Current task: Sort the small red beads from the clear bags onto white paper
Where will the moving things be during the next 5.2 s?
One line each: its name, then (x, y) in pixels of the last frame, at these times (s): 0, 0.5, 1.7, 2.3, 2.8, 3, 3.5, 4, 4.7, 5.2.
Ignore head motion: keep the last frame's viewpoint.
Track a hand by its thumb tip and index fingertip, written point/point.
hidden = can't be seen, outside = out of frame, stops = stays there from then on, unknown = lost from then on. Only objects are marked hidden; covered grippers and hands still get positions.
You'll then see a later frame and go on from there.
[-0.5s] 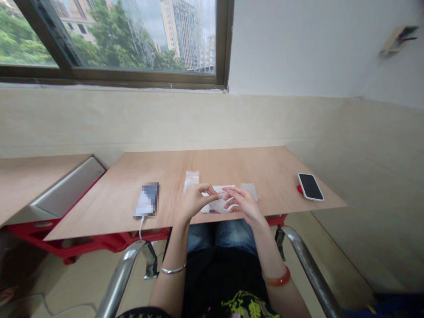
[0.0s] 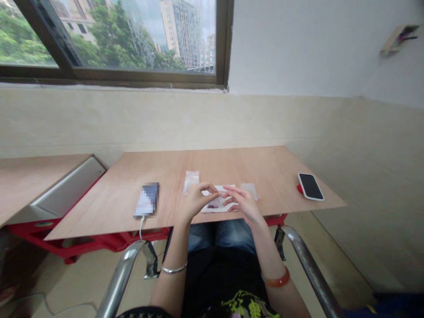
small clear plastic bag: (217, 201) (219, 201) (221, 203) (220, 202) (222, 201) (221, 202) (229, 193) (229, 192) stops
left hand: (221, 193)/(217, 196) (227, 198)/(221, 203) (220, 195)/(221, 196) (219, 194)/(218, 204) (225, 197)/(224, 205) (223, 196)/(224, 204) (218, 190)/(217, 195) (224, 194)/(228, 194) (220, 194)/(225, 186) (222, 194)/(224, 185)
right hand: (228, 191)/(223, 188) (228, 194)/(223, 191) (228, 191)/(226, 189) (229, 193)/(225, 189) (226, 195)/(225, 189) (225, 195)/(227, 189) (233, 191)/(237, 188) (230, 193)/(234, 189) (229, 194)/(233, 188) (228, 194)/(233, 192)

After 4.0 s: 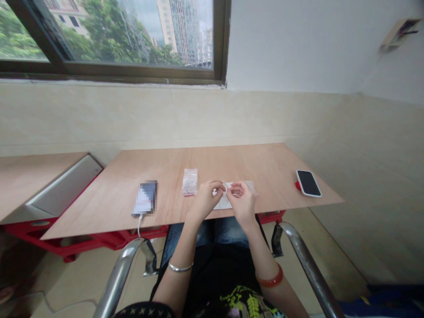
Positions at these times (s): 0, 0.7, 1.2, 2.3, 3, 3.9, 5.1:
small clear plastic bag: (227, 190) (225, 191) (224, 190) (229, 182) (240, 184) (240, 187) (227, 191)
left hand: (222, 192)/(226, 192) (218, 192)/(223, 184) (220, 192)/(222, 183) (228, 191)/(226, 176) (235, 194)/(239, 185) (233, 195)/(239, 183) (224, 192)/(226, 188)
right hand: (228, 190)/(232, 187) (227, 192)/(231, 186) (226, 192)/(231, 190) (238, 180)/(232, 175) (255, 177)/(246, 170) (250, 181)/(237, 174) (229, 182)/(232, 176)

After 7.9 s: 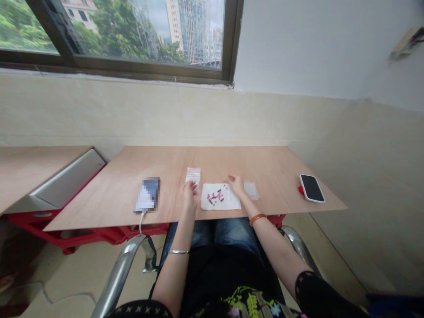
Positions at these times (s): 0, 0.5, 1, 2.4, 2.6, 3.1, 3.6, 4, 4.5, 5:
small clear plastic bag: (193, 178) (193, 181) (193, 183) (216, 202) (219, 203) (229, 200) (225, 202) (221, 201) (218, 204) (219, 204)
left hand: (195, 184)/(196, 183) (195, 193)/(193, 190) (193, 191)/(194, 184) (218, 193)/(222, 183) (219, 195)/(224, 185) (224, 193)/(226, 202) (226, 197)/(219, 205) (224, 192)/(220, 206) (225, 192)/(221, 202) (228, 191)/(222, 204)
right hand: (229, 180)/(229, 176) (225, 182)/(223, 178) (227, 190)/(226, 187) (217, 211)/(222, 206) (213, 210)/(223, 211) (232, 190)/(230, 189) (224, 197)/(223, 196) (226, 193)/(224, 197) (226, 193)/(222, 196) (228, 191)/(222, 199)

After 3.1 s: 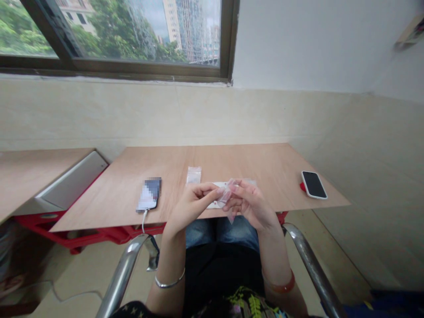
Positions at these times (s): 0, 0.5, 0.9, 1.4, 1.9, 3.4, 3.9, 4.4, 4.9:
small clear plastic bag: (227, 198) (223, 200) (219, 199) (217, 202) (218, 202) (218, 203) (217, 202) (219, 199) (224, 190)
left hand: (223, 192)/(225, 200) (225, 195)/(218, 203) (223, 190)/(219, 204) (224, 190)/(220, 200) (227, 189)/(221, 202) (222, 187)/(217, 196) (222, 184)/(217, 194) (222, 179)/(217, 190) (222, 188)/(223, 188)
right hand: (231, 188)/(229, 187) (223, 195)/(222, 195) (224, 191)/(223, 195) (224, 191)/(221, 195) (227, 189)/(221, 198) (226, 185)/(222, 194) (224, 187)/(223, 194) stops

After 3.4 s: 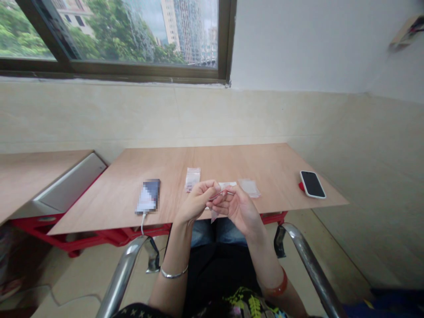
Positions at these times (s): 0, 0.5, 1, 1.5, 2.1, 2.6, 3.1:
small clear plastic bag: (217, 203) (215, 203) (218, 200) (223, 190) (227, 189) stops
left hand: (221, 188)/(216, 197) (221, 185)/(216, 195) (220, 180)/(216, 190) (221, 189)/(221, 189) (224, 191)/(227, 182) (224, 197)/(227, 192) (219, 187)/(222, 185)
right hand: (225, 185)/(221, 195) (222, 188)/(222, 194) (223, 188)/(225, 194) (223, 189)/(224, 195) (228, 181)/(225, 184) (231, 185)/(231, 185) (225, 189)/(240, 178)

